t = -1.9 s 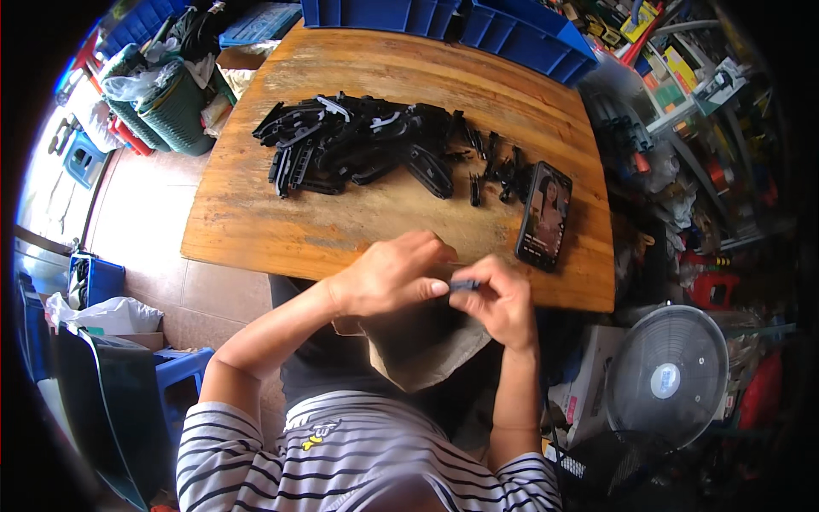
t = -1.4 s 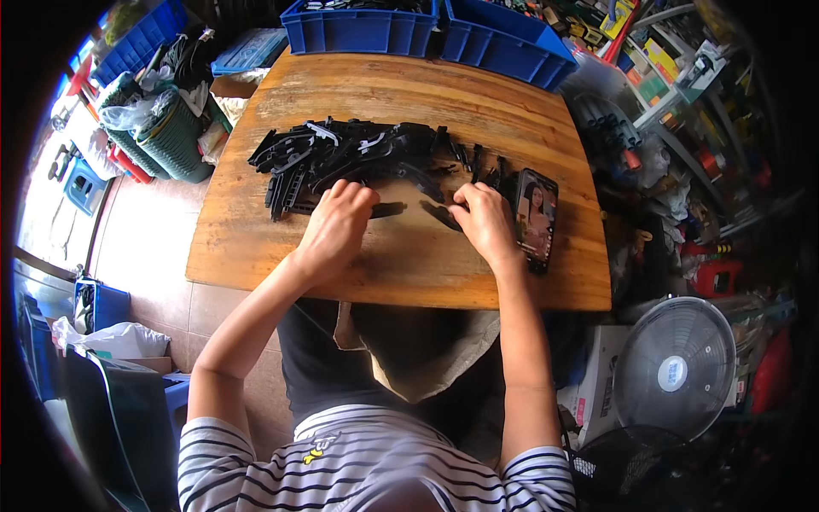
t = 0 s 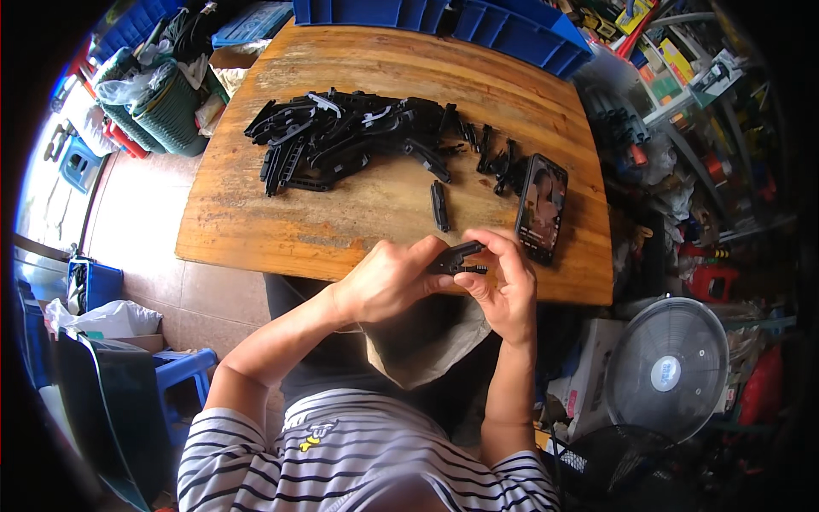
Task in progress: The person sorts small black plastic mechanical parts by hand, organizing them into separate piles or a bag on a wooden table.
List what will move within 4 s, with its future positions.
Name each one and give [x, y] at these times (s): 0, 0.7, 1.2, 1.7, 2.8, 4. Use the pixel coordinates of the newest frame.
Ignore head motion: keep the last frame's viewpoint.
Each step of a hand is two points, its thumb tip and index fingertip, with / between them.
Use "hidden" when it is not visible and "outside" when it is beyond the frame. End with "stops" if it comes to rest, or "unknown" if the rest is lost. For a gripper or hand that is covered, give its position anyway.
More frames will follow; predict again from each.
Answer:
long black plastic lever: hidden hidden [385, 198] [423, 206] [447, 253] hidden
small black plastic insert: hidden hidden [456, 178] [447, 189] [466, 267] hidden
left hand: [449, 282]/[434, 255] [351, 158]/[357, 149] [380, 173]/[396, 186] [414, 223]/[419, 225] [446, 280]/[426, 259] [337, 176]/[340, 157]
right hand: [455, 269]/[476, 242] [458, 232]/[457, 219] [465, 188]/[468, 172] [449, 197]/[459, 189] [450, 266]/[464, 240] [482, 157]/[483, 147]

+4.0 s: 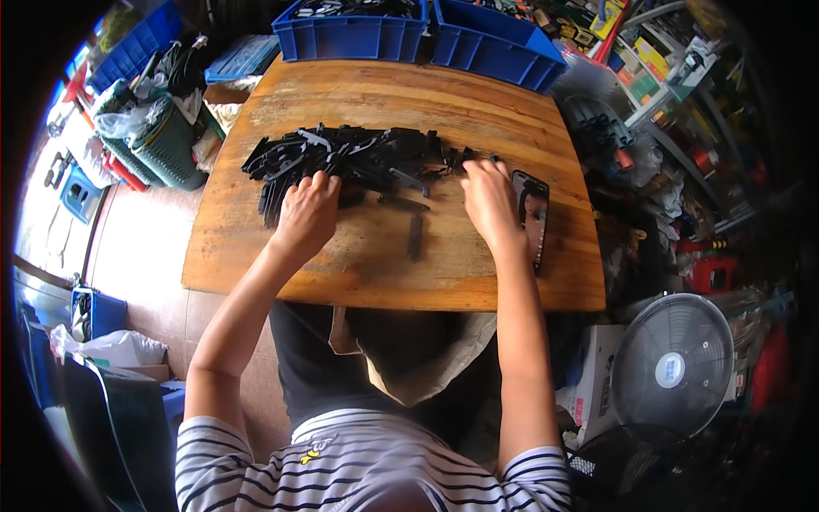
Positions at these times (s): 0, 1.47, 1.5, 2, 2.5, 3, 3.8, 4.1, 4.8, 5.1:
long black plastic lever: hidden [418, 256] [422, 257] [436, 268] [440, 286] hidden hidden hidden hidden hidden
small black plastic insert: hidden [444, 264] [446, 268] [452, 280] [458, 289] hidden hidden hidden hidden hidden
long black plastic lever: hidden [331, 218] [331, 218] [331, 218] [331, 218] [331, 218] [354, 222] [356, 246] [433, 262] [433, 264]
small black plastic insert: hidden hidden hidden hidden hidden hidden hidden [409, 271] [452, 274] [449, 275]
left hand: [328, 207]/[329, 189] [414, 279]/[416, 256] [418, 281]/[417, 256] [429, 295]/[422, 268] [436, 306]/[433, 285] [332, 228]/[343, 209] [324, 238]/[343, 217] [340, 238]/[349, 225] [425, 293]/[410, 276] [427, 294]/[410, 277]
right hand: [462, 178]/[462, 169] [426, 273]/[430, 249] [428, 276]/[433, 251] [431, 285]/[443, 245] [436, 299]/[451, 276] [453, 212]/[439, 198] [412, 246]/[416, 228] [404, 281]/[406, 265] [436, 284]/[441, 263] [435, 285]/[450, 245]

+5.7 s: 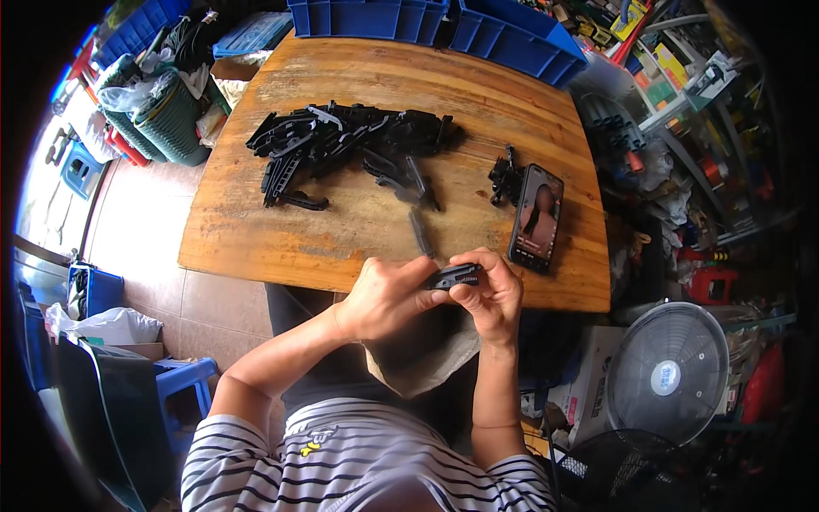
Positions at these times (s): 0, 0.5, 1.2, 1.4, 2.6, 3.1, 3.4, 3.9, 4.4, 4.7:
curved black plastic lever: [305, 201] [305, 201] [337, 226] [340, 219] [454, 261] [455, 278] [445, 311] hidden hidden hidden
small black plastic insert: hidden hidden hidden hidden hidden hidden hidden hidden [461, 232] [460, 250]
left hand: [444, 298]/[428, 281] [432, 292]/[426, 269] [331, 239]/[335, 226] [335, 241]/[327, 214] [443, 289]/[421, 274] [449, 305]/[436, 284] [434, 272]/[433, 249] [391, 254]/[405, 235] [386, 251]/[406, 230] [397, 258]/[411, 234]
right hand: [454, 287]/[459, 257] [442, 303]/[451, 279] [435, 207]/[439, 194] [445, 210]/[448, 203] [452, 280]/[458, 262] [456, 290]/[464, 263] [433, 324]/[442, 304] [480, 190]/[481, 185] [459, 237]/[467, 228] [446, 266]/[456, 231]

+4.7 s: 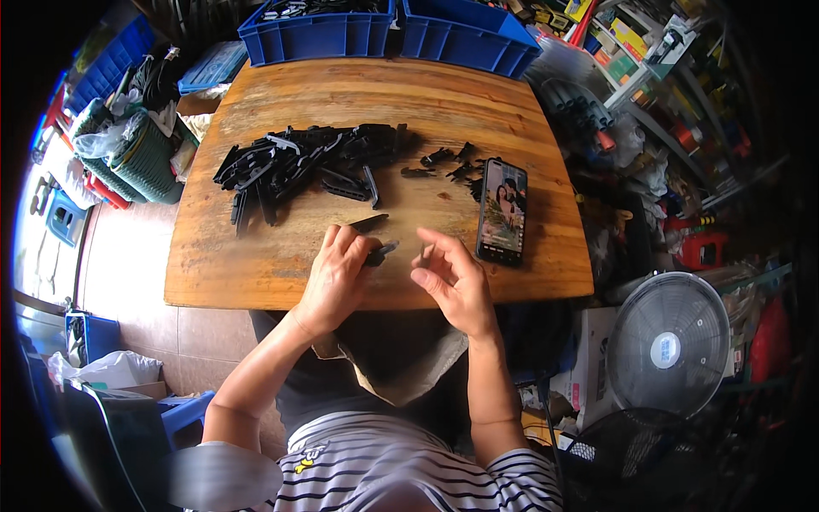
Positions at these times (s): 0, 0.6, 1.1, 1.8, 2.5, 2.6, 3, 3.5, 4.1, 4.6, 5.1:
long black plastic lever: [377, 255] [424, 264] [428, 275] hidden hidden hidden hidden hidden hidden hidden hidden
small black plastic insert: [424, 255] [439, 274] [442, 278] hidden hidden hidden hidden hidden hidden hidden hidden
long black plastic lever: [369, 223] [369, 223] [369, 223] [371, 227] [404, 251] [408, 255] [413, 262] [415, 307] hidden hidden hidden
long black plastic lever: hidden [343, 186] [343, 186] [343, 186] [343, 186] [343, 186] [343, 186] [343, 186] [349, 189] [346, 197] [399, 248]
small black plastic insert: hidden hidden hidden hidden hidden hidden hidden hidden [405, 184] [417, 221] [426, 259]
left hand: [366, 271]/[375, 246] [421, 294]/[399, 279] [423, 301]/[401, 290] [351, 242]/[352, 227] [386, 268]/[385, 256] [397, 279]/[391, 263] [414, 288]/[395, 275] [398, 280]/[387, 263] [337, 216]/[344, 204] [323, 210]/[336, 185] [380, 261]/[382, 240]
right hand: [412, 272]/[417, 236] [425, 283]/[433, 268] [428, 290]/[438, 253] [432, 192]/[427, 177] [415, 268]/[418, 255] [416, 270]/[419, 257] [416, 274]/[424, 246] [413, 317]/[415, 295] [412, 189]/[414, 180] [421, 230]/[427, 218] [412, 267]/[418, 252]

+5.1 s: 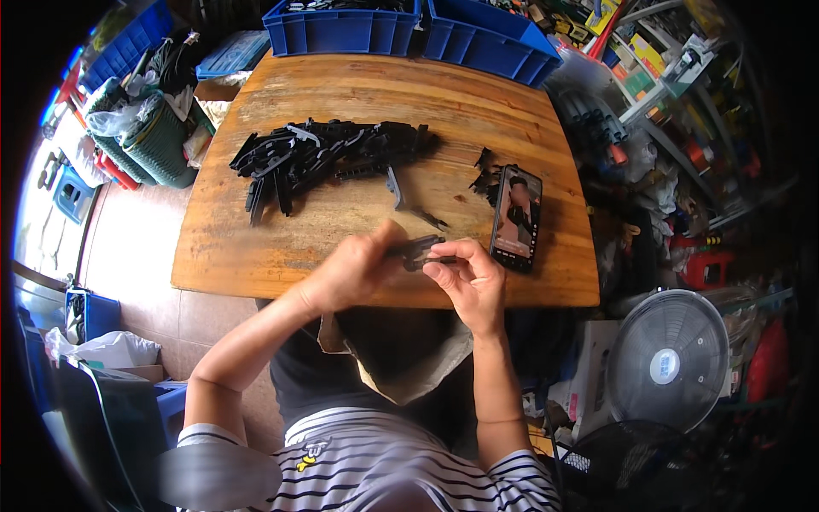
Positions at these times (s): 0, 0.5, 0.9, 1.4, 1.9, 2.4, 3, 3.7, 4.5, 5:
long black plastic lever: [416, 247] [433, 256] [439, 267] [441, 281] [443, 287] hidden hidden hidden hidden hidden
small black plastic insert: [440, 260] [449, 270] [456, 278] [459, 286] hidden hidden hidden hidden hidden hidden
curved black plastic lever: [395, 188] [395, 188] [395, 188] [395, 188] [395, 188] [397, 195] [390, 199] [453, 254] [448, 288] hidden
small black plastic insert: [431, 220] [431, 220] [431, 220] [431, 220] [431, 220] [434, 234] [437, 252] [472, 263] [466, 290] hidden
left hand: [394, 259]/[398, 238] [426, 284]/[417, 259] [433, 294]/[427, 264] [435, 305]/[421, 285] [435, 309]/[434, 280] [383, 192]/[402, 180] [375, 209]/[386, 190] [446, 280]/[435, 254] [433, 302]/[429, 280] [356, 185]/[361, 177]
right hand: [427, 267]/[434, 252] [439, 271]/[445, 255] [442, 283]/[455, 271] [430, 297]/[445, 272] [436, 301]/[453, 282] [435, 244]/[441, 229] [440, 260]/[445, 252] [463, 270]/[465, 259] [446, 299]/[454, 280] [464, 167]/[466, 159]

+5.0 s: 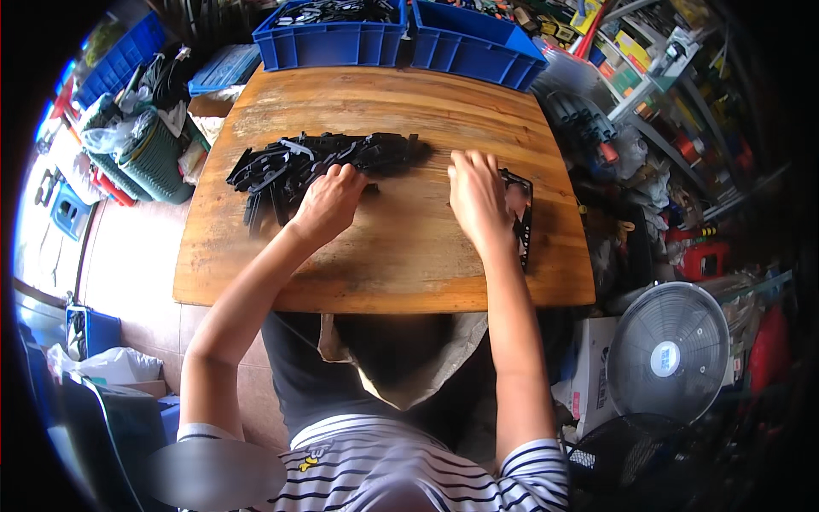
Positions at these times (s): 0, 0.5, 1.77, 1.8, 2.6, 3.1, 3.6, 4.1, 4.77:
long black plastic lever: [367, 188] [342, 227] [429, 273] [430, 273] hidden hidden hidden hidden hidden
long black plastic lever: hidden hidden hidden hidden hidden hidden hidden [370, 223] [411, 264]
small black plastic insert: hidden hidden hidden hidden hidden hidden [423, 254] [430, 255] [438, 281]
left hand: [350, 197]/[355, 189] [337, 235]/[346, 207] [425, 298]/[411, 280] [424, 299]/[411, 280] [385, 186]/[394, 162] [374, 196]/[389, 183] [418, 187]/[421, 169] [357, 214]/[360, 209] [404, 273]/[417, 243]
right hand: [455, 174]/[457, 167] [430, 212]/[423, 204] [431, 286]/[446, 260] [431, 285]/[446, 257] [448, 187]/[458, 184] [428, 266]/[426, 251] [424, 267]/[426, 258] [433, 270]/[437, 260] [441, 287]/[447, 276]

